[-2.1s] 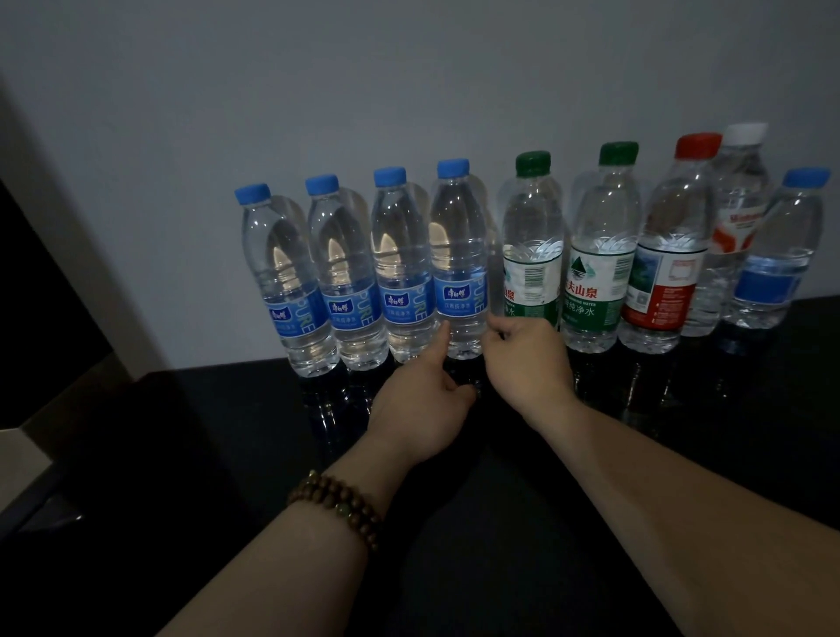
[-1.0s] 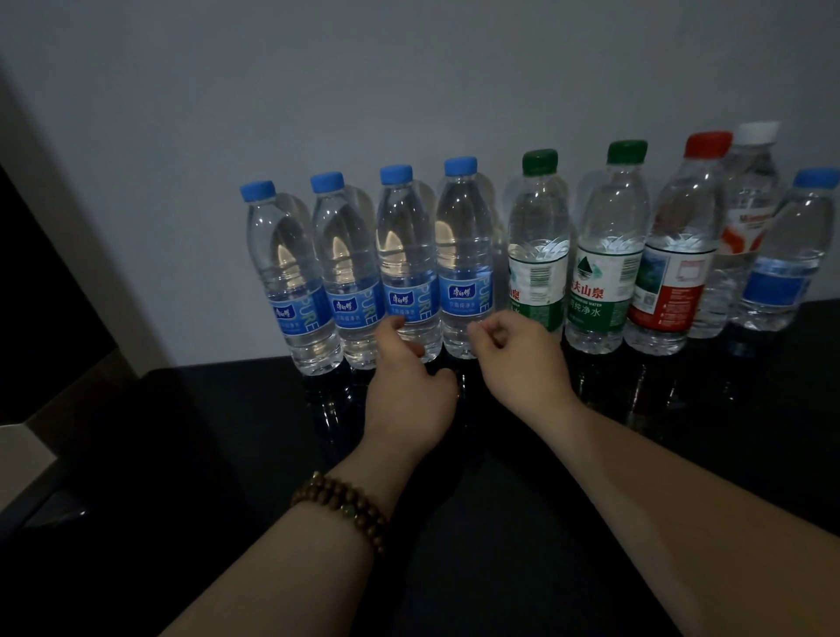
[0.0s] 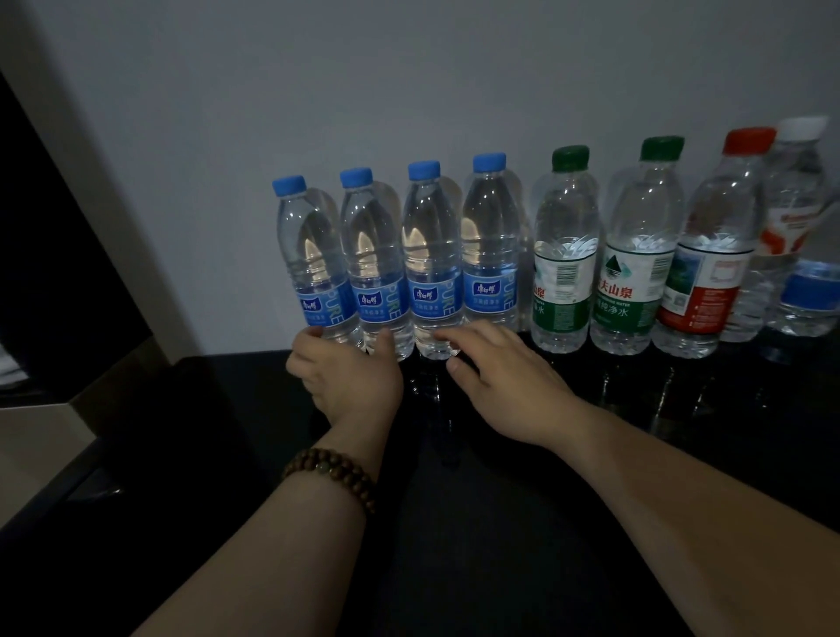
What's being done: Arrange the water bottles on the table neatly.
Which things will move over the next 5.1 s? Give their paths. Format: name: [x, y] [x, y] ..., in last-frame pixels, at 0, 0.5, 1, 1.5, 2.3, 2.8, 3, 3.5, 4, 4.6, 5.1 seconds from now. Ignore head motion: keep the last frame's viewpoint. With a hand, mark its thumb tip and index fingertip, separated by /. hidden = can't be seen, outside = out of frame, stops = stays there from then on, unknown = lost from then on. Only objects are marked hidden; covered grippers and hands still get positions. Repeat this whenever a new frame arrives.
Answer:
left hand: [385, 331]/[316, 329] [384, 334]/[314, 328] [384, 335]/[316, 328] [392, 337]/[352, 328] [554, 366]/[548, 361] [544, 340]/[546, 345] [556, 356]/[550, 342] [575, 359]/[562, 303] [552, 349]/[556, 310] [561, 352]/[575, 299] [538, 350]/[557, 319]
right hand: [449, 358]/[435, 325] [446, 363]/[435, 321] [446, 362]/[440, 325] [467, 353]/[472, 347] [609, 312]/[616, 334] [583, 327]/[593, 354] [590, 334]/[582, 324] [586, 349]/[574, 307] [590, 351]/[576, 292] [599, 345]/[575, 302] [589, 354]/[564, 316]

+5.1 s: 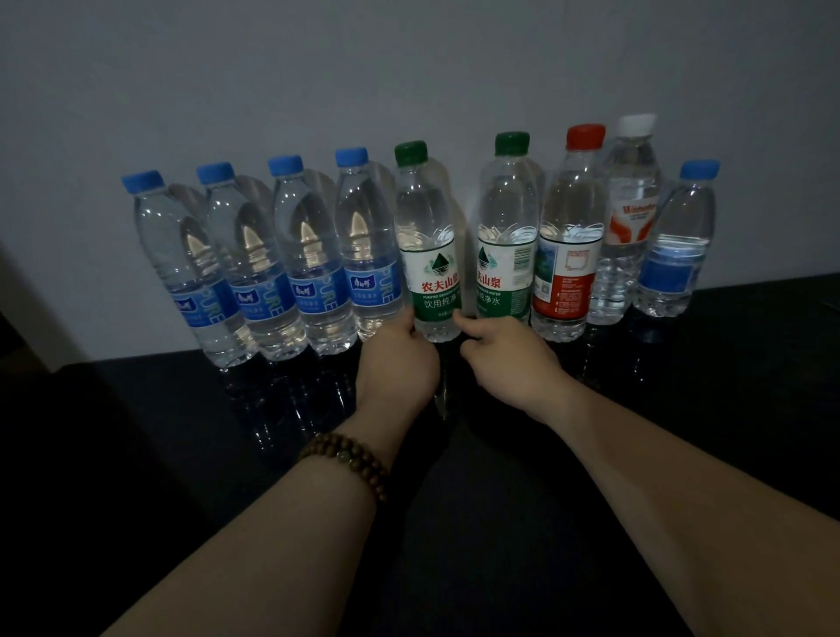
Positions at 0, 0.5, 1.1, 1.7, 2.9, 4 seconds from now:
green-capped water bottle: [507, 236] [507, 236] [507, 236] [507, 236] [501, 237] [484, 236]
left hand: [417, 341]/[438, 310] [411, 342]/[431, 316] [412, 332]/[423, 325] [418, 334]/[431, 330] [485, 372]/[481, 291] [475, 367]/[483, 312]
right hand: [464, 343]/[448, 306] [465, 342]/[450, 306] [471, 335]/[456, 305] [464, 346]/[449, 306] [533, 303]/[517, 323] [497, 317]/[485, 296]

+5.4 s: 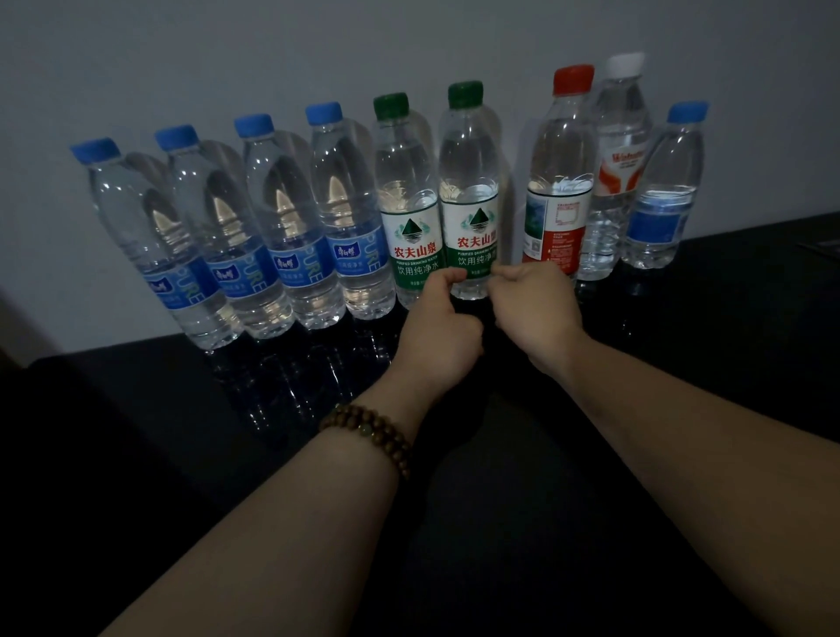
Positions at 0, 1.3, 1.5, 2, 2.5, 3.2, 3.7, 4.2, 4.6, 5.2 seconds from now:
red-capped water bottle: [559, 184] [559, 184] [559, 184] [559, 184] [564, 188] [558, 188] [551, 188] [543, 190] stops
left hand: [472, 334]/[468, 278] [471, 319]/[473, 298] [512, 309]/[510, 312] [546, 315]/[536, 285] [569, 325]/[552, 260] [566, 327]/[549, 255] [565, 325]/[543, 260] [550, 310]/[536, 259] [543, 314]/[540, 267] [541, 315]/[540, 277]
right hand: [492, 282]/[487, 264] [547, 264]/[524, 271] [576, 262]/[577, 258] [595, 265]/[578, 275] [592, 269]/[562, 260] [576, 273]/[555, 243] [579, 281]/[550, 251] [580, 281]/[553, 263] [578, 284]/[550, 263] [577, 269]/[560, 272]

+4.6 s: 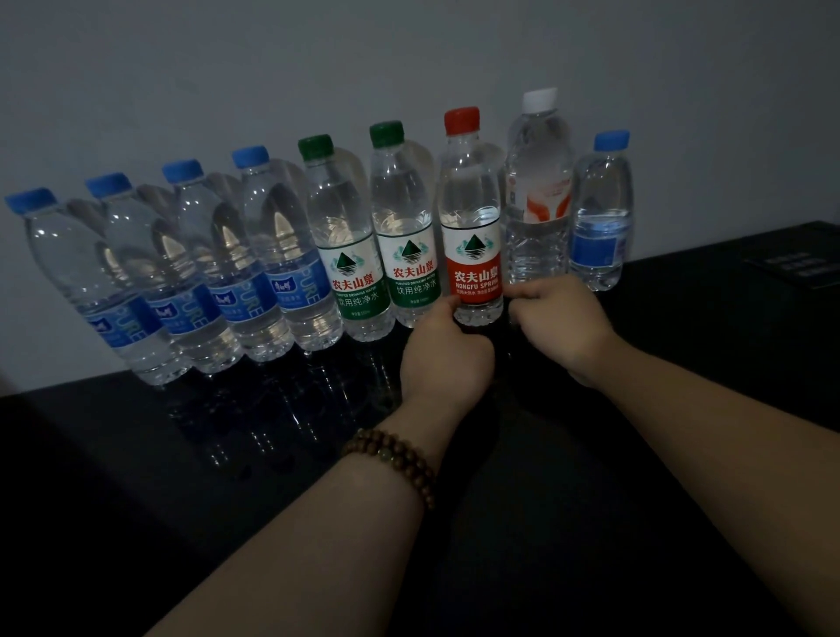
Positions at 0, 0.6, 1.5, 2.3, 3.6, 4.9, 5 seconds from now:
left hand: [476, 342]/[476, 294] [476, 342]/[479, 304] [485, 351]/[482, 289] [483, 348]/[475, 296] [563, 325]/[555, 264] [519, 300]/[524, 278] [522, 299]/[524, 275]
right hand: [511, 310]/[489, 289] [512, 295]/[495, 299] [506, 320]/[483, 280] [510, 305]/[485, 289] [560, 269]/[554, 259] [579, 273]/[565, 263] [588, 277]/[568, 267]

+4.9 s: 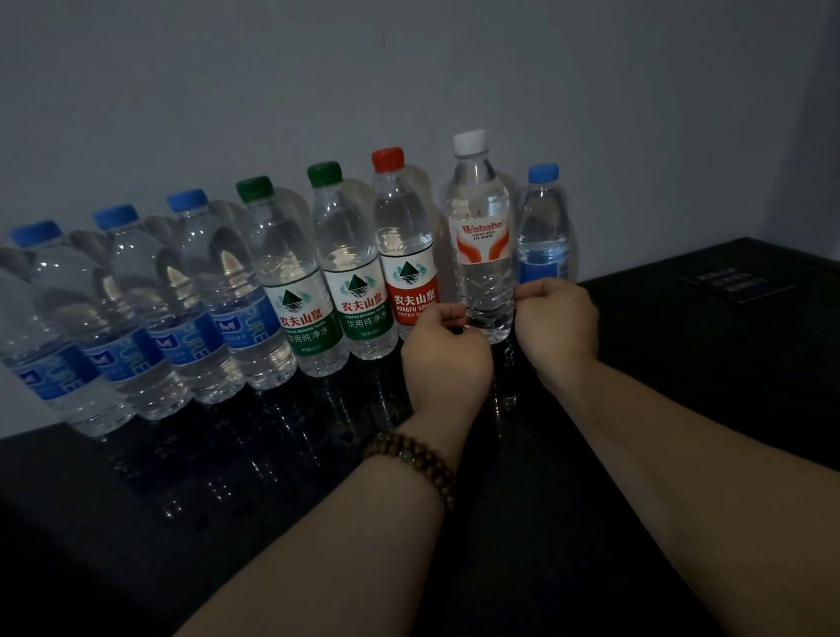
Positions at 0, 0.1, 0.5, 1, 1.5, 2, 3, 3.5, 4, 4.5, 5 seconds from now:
white-capped water bottle: [482, 238] [481, 238] [479, 239] [478, 238] [479, 238] [482, 238] [479, 238] [472, 235] [459, 234] stops
left hand: [466, 328]/[469, 307] [469, 327]/[469, 303] [468, 335]/[469, 310] [464, 335]/[462, 309] [469, 336]/[467, 312] [466, 339]/[472, 317] [476, 333]/[483, 329] [476, 348]/[487, 319] [480, 349]/[469, 303] [482, 350]/[468, 304] [494, 354]/[497, 307]
right hand: [525, 298]/[512, 289] [533, 301]/[514, 292] [527, 300]/[509, 279] [526, 298]/[511, 285] [526, 304]/[504, 290] [525, 298]/[511, 289] [510, 286]/[510, 295] [500, 291]/[503, 291] [502, 318]/[482, 291] [500, 323]/[483, 289] [553, 295]/[592, 260]

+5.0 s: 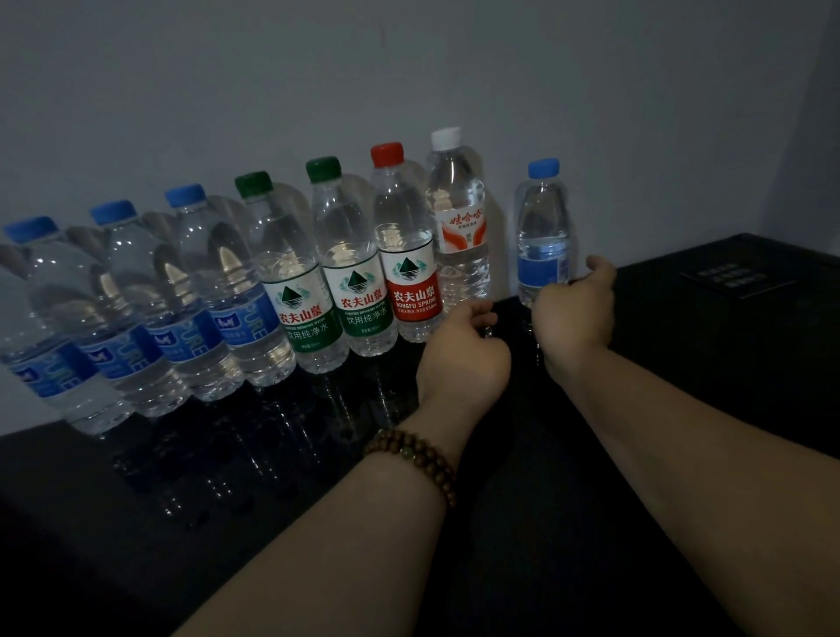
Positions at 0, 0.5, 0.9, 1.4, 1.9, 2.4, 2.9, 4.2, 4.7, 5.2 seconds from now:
small blue-capped water bottle: [542, 235] [542, 235] [546, 237] [541, 237] [538, 237] [535, 239] [533, 240] [521, 240] [515, 239] [514, 238]
left hand: [496, 350]/[498, 303] [549, 340]/[548, 334] [558, 329]/[541, 280] [545, 321]/[531, 283] [540, 319]/[532, 292] [537, 317]/[526, 289] [531, 317]/[539, 307] [524, 320]/[533, 314] stops
right hand: [554, 291]/[593, 256] [618, 270]/[609, 266] [572, 295]/[553, 258] [580, 278]/[566, 259] [580, 297]/[553, 266] [573, 296]/[546, 268] [582, 298]/[556, 278] [537, 300]/[537, 279] [543, 292]/[536, 277] [559, 302]/[533, 279]

